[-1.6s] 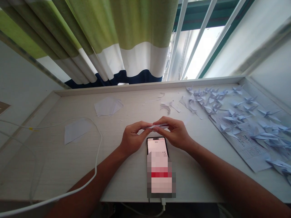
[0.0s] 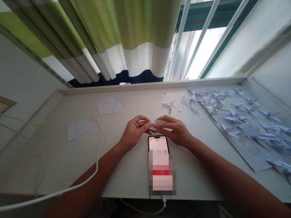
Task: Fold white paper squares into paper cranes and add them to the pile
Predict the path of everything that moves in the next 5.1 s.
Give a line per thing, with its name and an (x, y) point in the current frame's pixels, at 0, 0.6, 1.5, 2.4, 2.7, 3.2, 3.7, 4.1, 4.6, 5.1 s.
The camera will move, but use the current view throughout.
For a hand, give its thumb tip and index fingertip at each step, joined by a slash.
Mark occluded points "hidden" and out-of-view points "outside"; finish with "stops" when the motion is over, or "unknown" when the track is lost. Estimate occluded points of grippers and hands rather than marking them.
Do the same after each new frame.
left hand: (154, 122)/(152, 122) (156, 129)/(156, 125) (156, 126)/(154, 125) (157, 129)/(154, 128) (156, 128)/(153, 129) (156, 130)/(149, 129) (152, 121)/(148, 124) (156, 127)/(150, 127) (156, 130)/(152, 124) (159, 129)/(156, 127)
right hand: (157, 130)/(152, 127) (159, 127)/(155, 127) (156, 126)/(156, 125) (156, 126)/(158, 127) (160, 124)/(157, 125) (155, 129)/(156, 128) (156, 128)/(161, 124) (157, 129)/(160, 126) (156, 130)/(157, 126) (158, 127)/(158, 116)

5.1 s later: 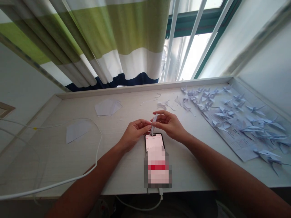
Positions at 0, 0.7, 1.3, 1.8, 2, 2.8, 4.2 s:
partly folded white paper crane: (154, 124) (152, 122) stops
left hand: (153, 125)/(151, 125) (153, 123)/(153, 124) (150, 122)/(151, 124) (150, 120)/(150, 121) (150, 120)/(149, 119) (152, 121)/(151, 119) (152, 122)/(147, 118)
right hand: (152, 124)/(152, 114) (151, 122)/(152, 123) (151, 122)/(152, 124) (151, 121)/(153, 119) (152, 120)/(152, 118) (151, 119)/(149, 120) (151, 122)/(155, 119)

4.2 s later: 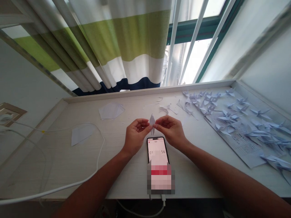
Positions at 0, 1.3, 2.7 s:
left hand: (154, 126)/(149, 121) (157, 130)/(154, 126) (154, 127)/(153, 128)
right hand: (153, 126)/(157, 123) (156, 125)/(151, 123) (154, 131)/(149, 126)

